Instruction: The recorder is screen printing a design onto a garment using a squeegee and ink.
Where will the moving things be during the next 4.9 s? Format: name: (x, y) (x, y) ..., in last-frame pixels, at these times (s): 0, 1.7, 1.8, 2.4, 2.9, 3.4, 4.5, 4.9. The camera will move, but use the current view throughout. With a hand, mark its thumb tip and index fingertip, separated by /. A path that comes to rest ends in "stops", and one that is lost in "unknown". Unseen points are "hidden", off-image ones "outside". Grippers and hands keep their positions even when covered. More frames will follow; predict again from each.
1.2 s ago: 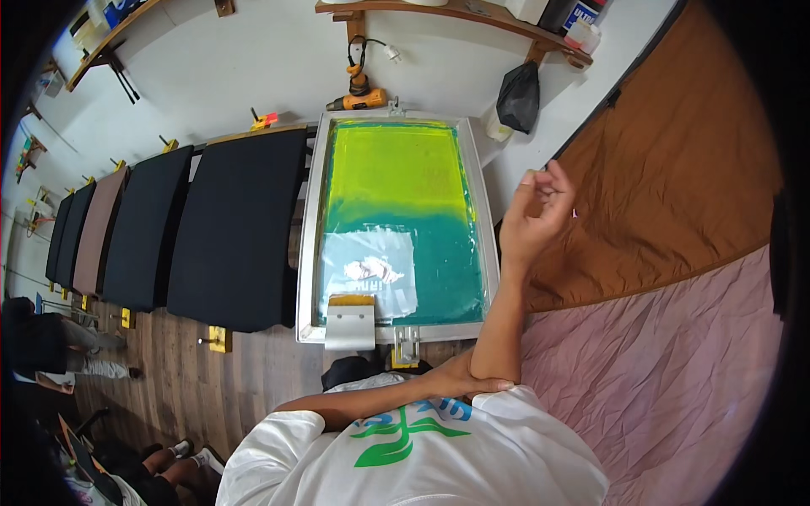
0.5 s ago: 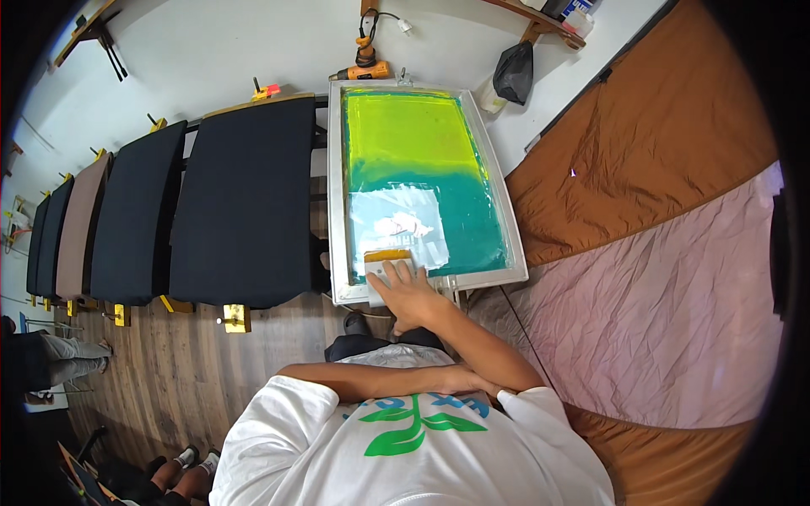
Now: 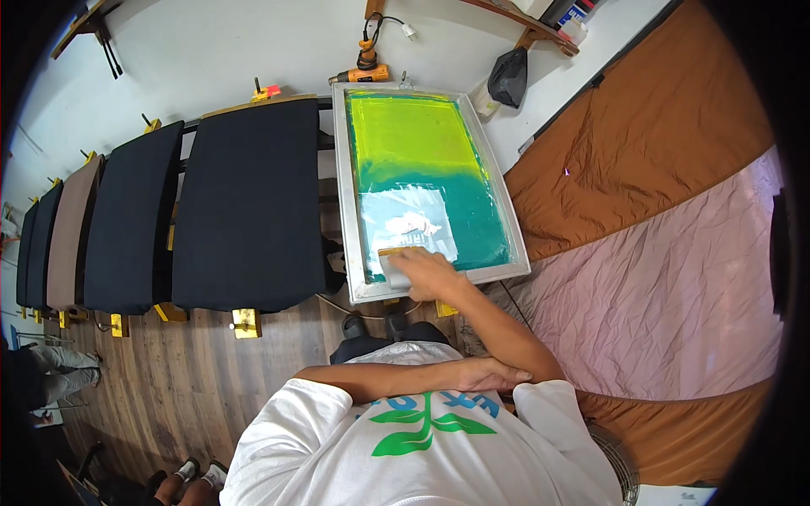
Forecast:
metal squeegee with yellow blade: (402, 267) (418, 223) (418, 222) (414, 257) (391, 255) (399, 256) (420, 245) (412, 245)
left hand: (523, 375)/(540, 370) (420, 223)/(407, 208) (419, 221)/(406, 207) (397, 277)/(411, 247) (388, 292)/(397, 256) (415, 294)/(409, 263) (404, 263)/(423, 242) (391, 262)/(407, 241)
right hand: (416, 290)/(397, 258) (431, 229)/(425, 218) (432, 228)/(425, 217) (430, 268)/(420, 250) (409, 263)/(399, 250) (418, 265)/(406, 257) (434, 267)/(427, 243) (420, 265)/(416, 244)

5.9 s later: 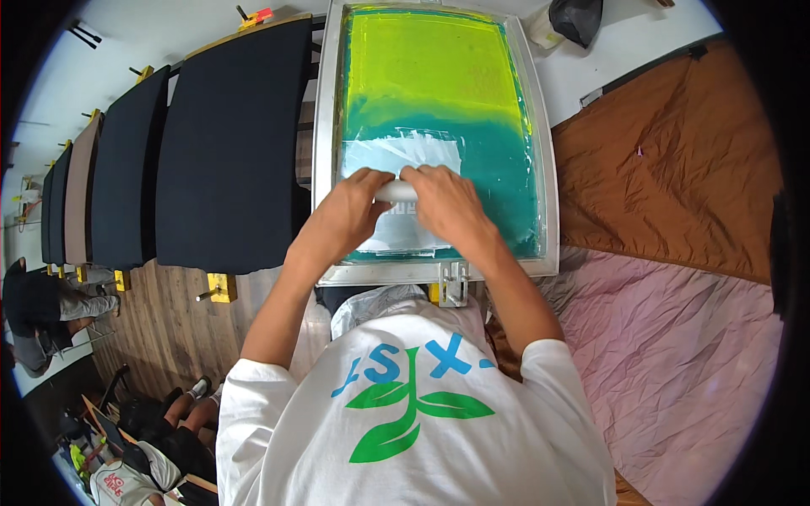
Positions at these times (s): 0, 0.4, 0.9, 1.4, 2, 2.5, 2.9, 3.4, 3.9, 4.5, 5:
metal squeegee with yellow blade: (397, 192) (401, 191) (405, 199) (405, 200) (406, 228) (408, 209) (408, 185) (409, 189) (409, 206) (411, 203) (412, 228)
left hand: (385, 207)/(391, 181) (378, 199)/(392, 164) (383, 201)/(397, 189) (378, 206)/(394, 188) (382, 241)/(398, 216) (384, 213)/(393, 205) (381, 192)/(393, 180) (384, 192)/(397, 177) (383, 210)/(397, 193) (386, 211)/(396, 201) (385, 240)/(401, 217)
right hand: (427, 195)/(412, 182) (426, 196)/(412, 183) (424, 200)/(415, 188) (425, 204)/(415, 191) (430, 241)/(413, 217) (435, 210)/(416, 194) (433, 189)/(416, 175) (432, 192)/(416, 177) (431, 207)/(417, 191) (436, 207)/(421, 194) (437, 236)/(421, 216)

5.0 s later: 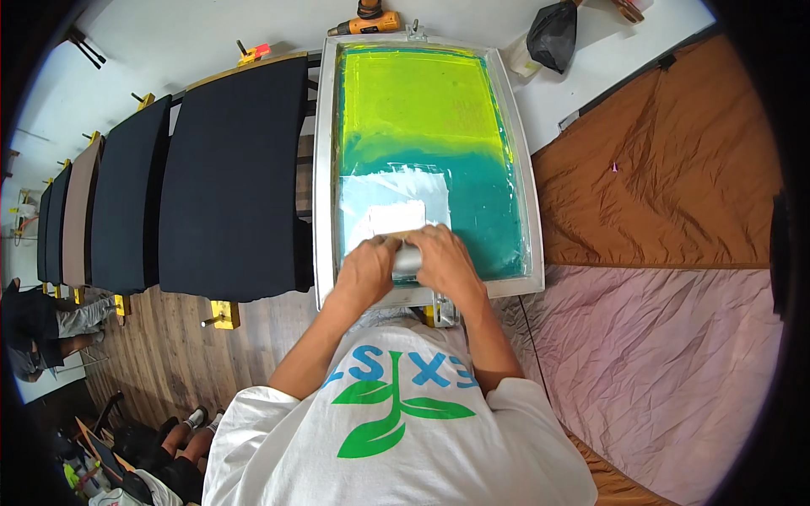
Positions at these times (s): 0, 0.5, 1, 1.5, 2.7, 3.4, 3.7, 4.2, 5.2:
metal squeegee with yellow blade: (405, 253) (398, 212) (404, 280) (397, 244) (403, 235) (409, 229) (404, 220) (404, 217) (394, 225)
left hand: (381, 265)/(395, 244) (375, 227)/(388, 211) (380, 279)/(395, 261) (373, 258)/(389, 239) (379, 243)/(391, 230) (384, 237)/(395, 223) (382, 233)/(390, 217) (377, 231)/(389, 216) (372, 235)/(389, 215)
right hand: (429, 260)/(413, 242) (421, 221)/(408, 211) (429, 276)/(412, 263) (419, 254)/(404, 238) (426, 241)/(411, 227) (428, 237)/(414, 218) (424, 230)/(407, 210) (421, 228)/(408, 218) (417, 229)/(401, 215)

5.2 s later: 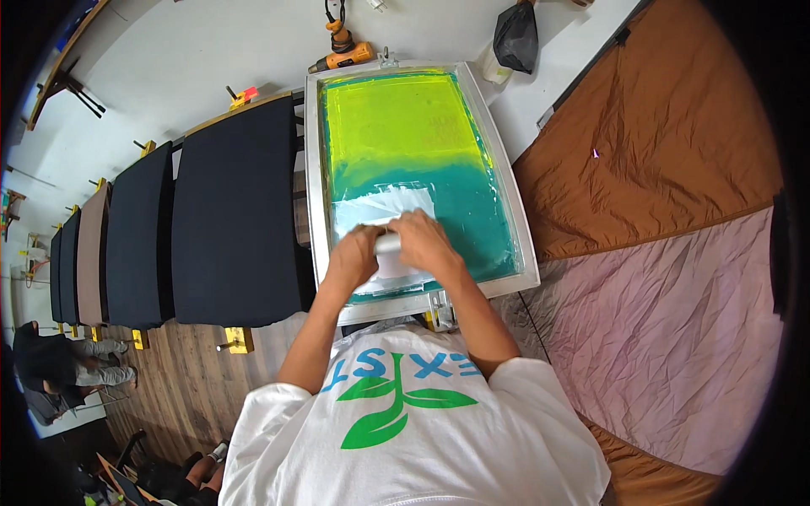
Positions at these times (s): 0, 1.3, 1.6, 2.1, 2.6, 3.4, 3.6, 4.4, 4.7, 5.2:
metal squeegee with yellow blade: (387, 242) (376, 223) (386, 241) (399, 278) (399, 286) (406, 295) (396, 240) (390, 233) (396, 271) (389, 228)
left hand: (367, 254)/(382, 233) (361, 234)/(374, 217) (366, 249)/(382, 231) (376, 287)/(389, 274) (376, 302)/(391, 271) (381, 304)/(394, 282) (374, 254)/(386, 237) (373, 250)/(384, 228) (374, 288)/(389, 263) (368, 244)/(380, 224)
right hand: (409, 243)/(393, 232) (400, 227)/(390, 221) (408, 243)/(393, 231) (422, 277)/(409, 269) (421, 294)/(401, 274) (426, 296)/(405, 277) (416, 248)/(401, 236) (410, 238)/(400, 229) (419, 281)/(404, 264) (409, 229)/(393, 217)

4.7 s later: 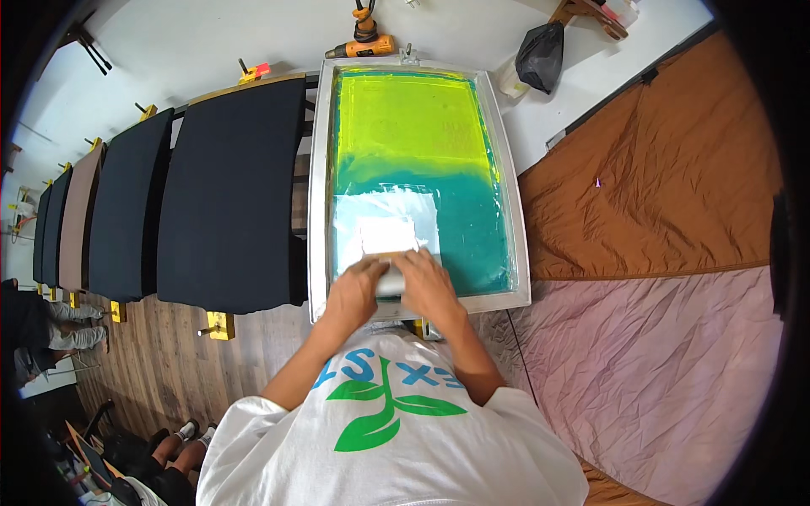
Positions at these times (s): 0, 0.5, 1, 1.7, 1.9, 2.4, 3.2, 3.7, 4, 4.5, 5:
metal squeegee with yellow blade: (390, 273) (388, 229) (388, 300) (388, 241) (387, 232) (389, 297) (387, 213) (391, 209) (391, 200) (389, 249) (394, 282)
left hand: (366, 288)/(384, 264) (365, 242)/(380, 223) (366, 315)/(386, 286) (366, 246)/(384, 230) (365, 241)/(382, 227) (367, 295)/(384, 277) (365, 222)/(377, 210) (369, 219)/(380, 205) (369, 207)/(380, 195) (367, 258)/(386, 240) (369, 281)/(388, 263)
right hand: (412, 285)/(399, 267) (408, 232)/(393, 218) (411, 311)/(396, 294) (409, 243)/(395, 230) (408, 238)/(395, 226) (412, 291)/(401, 278) (406, 219)/(395, 209) (414, 219)/(396, 207) (410, 209)/(395, 197) (408, 254)/(395, 243) (416, 278)/(402, 265)

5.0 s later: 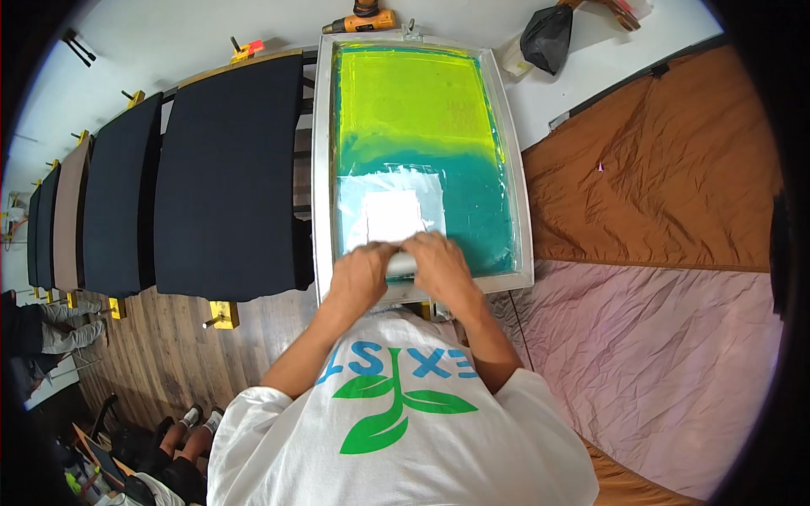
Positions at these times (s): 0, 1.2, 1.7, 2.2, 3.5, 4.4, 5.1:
metal squeegee with yellow blade: (401, 264) (395, 233) (392, 235) (380, 179) (395, 253) (396, 221) (395, 237)
left hand: (375, 265)/(394, 246) (373, 239)/(388, 226) (369, 238)/(378, 229) (365, 186)/(370, 179) (371, 258)/(389, 244) (375, 226)/(387, 215) (374, 254)/(388, 232)
right hand: (423, 260)/(408, 247) (416, 240)/(398, 222) (412, 241)/(401, 232) (403, 190)/(398, 180) (415, 260)/(406, 248) (414, 229)/(406, 214) (417, 248)/(404, 231)

